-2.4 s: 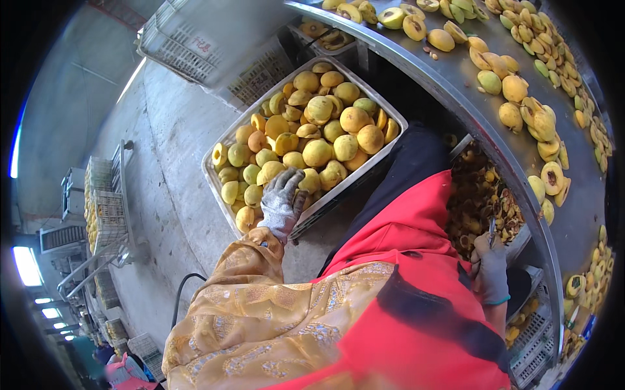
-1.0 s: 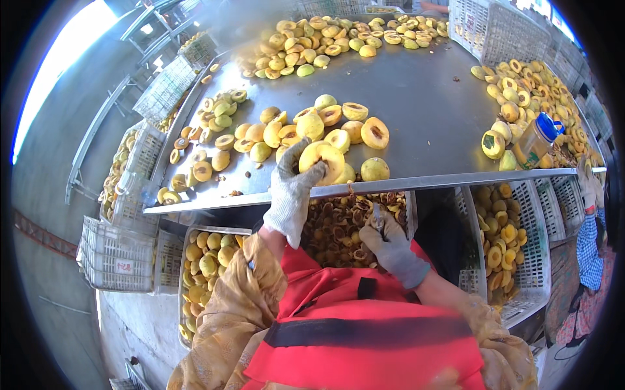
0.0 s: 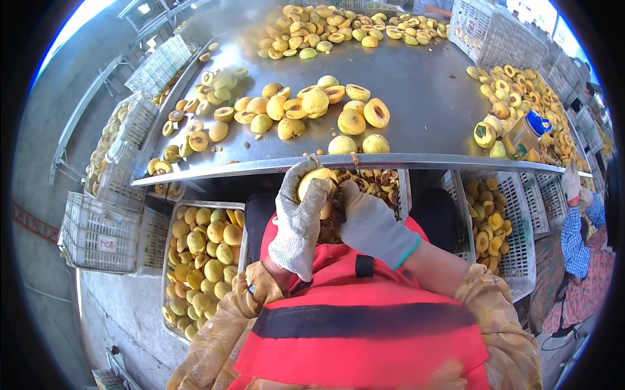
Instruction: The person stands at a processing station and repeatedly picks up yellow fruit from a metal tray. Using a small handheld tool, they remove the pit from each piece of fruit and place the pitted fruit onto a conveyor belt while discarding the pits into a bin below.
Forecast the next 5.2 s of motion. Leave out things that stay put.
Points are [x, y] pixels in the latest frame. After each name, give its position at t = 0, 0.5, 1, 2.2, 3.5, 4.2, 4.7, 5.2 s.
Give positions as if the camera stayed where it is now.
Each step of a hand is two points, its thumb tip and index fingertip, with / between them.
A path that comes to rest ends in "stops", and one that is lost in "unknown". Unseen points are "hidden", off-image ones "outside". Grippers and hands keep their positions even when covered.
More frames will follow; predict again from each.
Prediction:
small metal pitting knife: [338, 193] hidden hidden hidden [336, 179] [318, 211] [341, 207] [338, 215]
yellow peach half with dark pit: [316, 184] [317, 183] [324, 183] [334, 193] [298, 186] [305, 206] [325, 190] [324, 195]
left hand: [319, 182]/[315, 162] [342, 188]/[318, 167] [348, 191]/[327, 166] [346, 198]/[340, 174] [263, 182]/[293, 166] [272, 176]/[313, 178] [321, 192]/[323, 170] [337, 196]/[337, 178]
right hand: [329, 214]/[346, 196] [320, 219]/[324, 220] [326, 227]/[330, 233] [330, 235]/[334, 242] [345, 200]/[347, 183] [332, 211]/[337, 192] [332, 231]/[342, 239] [334, 235]/[343, 238]

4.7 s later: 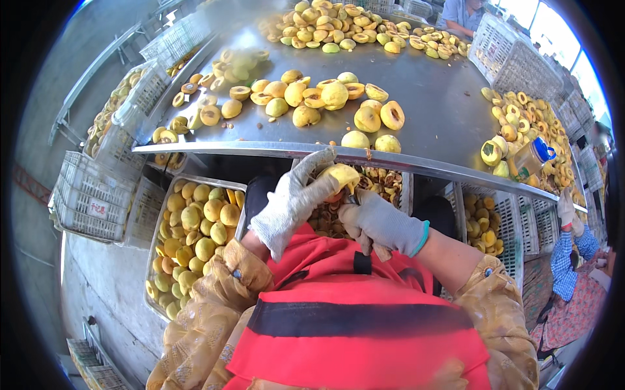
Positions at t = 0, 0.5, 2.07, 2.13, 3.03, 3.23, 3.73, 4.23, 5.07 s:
yellow peach half with dark pit: [339, 178] [337, 183] [336, 163] [335, 166] [158, 290] hidden hidden hidden hidden
left hand: [337, 179]/[339, 159] [351, 186]/[351, 168] [327, 142]/[340, 144] [322, 142]/[338, 144] [148, 282]/[150, 278] [185, 275]/[170, 267] [236, 237]/[223, 220] [231, 212]/[218, 199] [254, 157]/[238, 131]
right hand: [341, 220]/[349, 230] [345, 223]/[353, 227] [347, 228]/[352, 228] [349, 224]/[353, 224] [385, 181]/[378, 199] [382, 181]/[376, 200] [385, 186]/[380, 204] [386, 189]/[381, 206] [378, 193]/[370, 212]

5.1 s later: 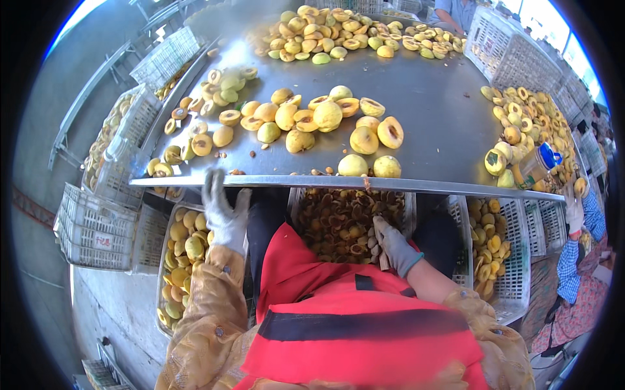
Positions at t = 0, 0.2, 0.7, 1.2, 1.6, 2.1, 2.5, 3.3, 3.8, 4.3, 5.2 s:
small metal pitting knife: hidden hidden [413, 189] [401, 199] [368, 215] [358, 216] [356, 225] [350, 246] [357, 255] [357, 247] hidden
large yellow peach half: [364, 140] [359, 141] [367, 157] [366, 204] [331, 204] [340, 216] [339, 222] [336, 222] [351, 225] [349, 218] [176, 279]
left hand: [246, 193]/[226, 170] [360, 146]/[354, 113] [375, 174]/[367, 141] [368, 224]/[354, 181] [311, 210]/[317, 176] [358, 242]/[331, 188] [359, 244]/[341, 201] [354, 227]/[355, 213] [369, 231]/[366, 225] [356, 209]/[361, 208] [160, 280]/[161, 275]
right hand: [377, 214]/[370, 234] [373, 219]/[369, 237] [408, 194]/[403, 209] [394, 206]/[384, 205] [358, 242]/[365, 236] [343, 241]/[347, 223] [339, 254]/[339, 237] [341, 273]/[337, 269] [342, 281]/[341, 275] [349, 272]/[353, 268] [376, 205]/[365, 226]

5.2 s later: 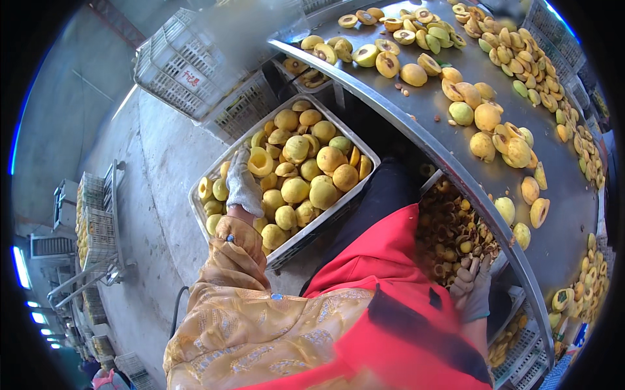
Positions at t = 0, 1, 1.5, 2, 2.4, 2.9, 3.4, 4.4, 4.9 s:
small metal pitting knife: hidden hidden hidden hidden [501, 262] [494, 246] [479, 257] [488, 266] [452, 276]
pale yellow peach half: [504, 211] [504, 211] [487, 182] [482, 176] [498, 204] [502, 243] [506, 251] [501, 238] [473, 212]
left hand: [243, 151]/[245, 147] [481, 169]/[490, 141] [482, 192]/[490, 164] [476, 190]/[482, 165] [483, 164]/[505, 193] [503, 216]/[508, 211] [517, 230]/[507, 230] [503, 203]/[512, 217] [491, 192]/[489, 193]
right hand: [489, 254]/[469, 262] [475, 256]/[460, 265] [475, 265]/[456, 273] [471, 264]/[457, 274] [499, 271]/[487, 274] [484, 261]/[490, 251] [469, 271]/[480, 261] [472, 285]/[469, 285] [446, 279]/[449, 280]

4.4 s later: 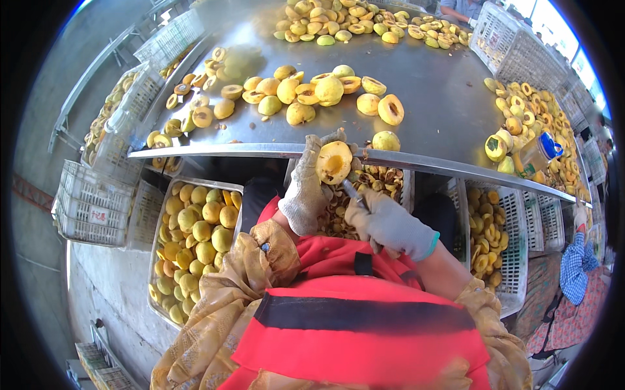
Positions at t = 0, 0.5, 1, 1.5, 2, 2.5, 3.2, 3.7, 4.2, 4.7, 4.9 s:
small metal pitting knife: [352, 190] [349, 223] [373, 202] [360, 207] [368, 209] [366, 207] [364, 161] [347, 184] [333, 198] [325, 208] [322, 208]
pale yellow peach half: [334, 162] [294, 167] hidden hidden hidden hidden hidden hidden hidden hidden hidden
round yellow peach half: [329, 90] [329, 90] [329, 90] [329, 90] [326, 95] [312, 111] [325, 174] [312, 195] [311, 196] [312, 194] [326, 175]
left hand: [310, 139]/[343, 138] [297, 141]/[310, 141] [162, 204]/[158, 204] [190, 201]/[177, 197] [325, 119]/[331, 78] [320, 126]/[311, 97] [283, 160]/[329, 150] [288, 170]/[315, 162] [278, 166]/[317, 166] [302, 166]/[318, 163] [337, 182]/[324, 147]
right hand: [347, 215]/[352, 217] [346, 229]/[351, 228] [367, 212]/[373, 212] [354, 218]/[367, 225] [364, 218]/[367, 226] [362, 214]/[362, 223] [359, 187]/[360, 189] [343, 207]/[346, 207] [331, 216]/[338, 207] [320, 237]/[321, 238] [329, 218]/[329, 221]

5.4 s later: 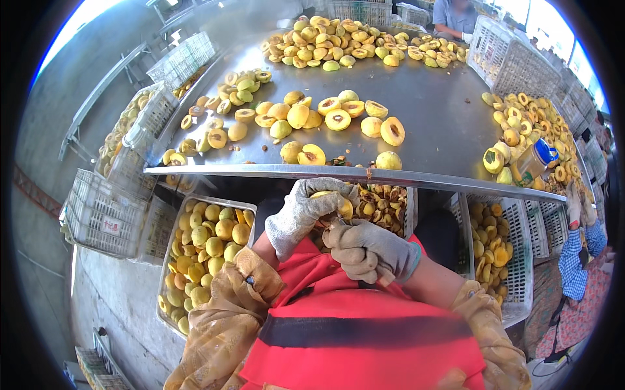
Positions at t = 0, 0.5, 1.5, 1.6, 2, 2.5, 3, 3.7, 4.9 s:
small metal pitting knife: [325, 223] hidden hidden hidden hidden hidden hidden [365, 188] [328, 197]
round yellow peach half: [333, 204] [326, 186] hidden hidden hidden hidden hidden hidden hidden
yellow peach half with reddish center: [311, 156] [311, 156] [311, 156] [311, 156] [311, 156] [311, 156] [316, 162] [335, 196] [323, 185]
left hand: [341, 198]/[350, 196] [296, 159]/[325, 159] [153, 265]/[149, 269] [163, 251]/[155, 254] [197, 262]/[175, 257] [180, 231]/[158, 225] [316, 169]/[318, 148] [318, 183]/[339, 175] [308, 176]/[314, 162]
right hand: [343, 244]/[345, 242] [376, 206]/[362, 218] [368, 211]/[366, 218] [370, 211]/[370, 219] [366, 213]/[367, 222] [368, 218]/[368, 227] [374, 221]/[369, 227] [354, 203]/[354, 211] [327, 216]/[324, 194]

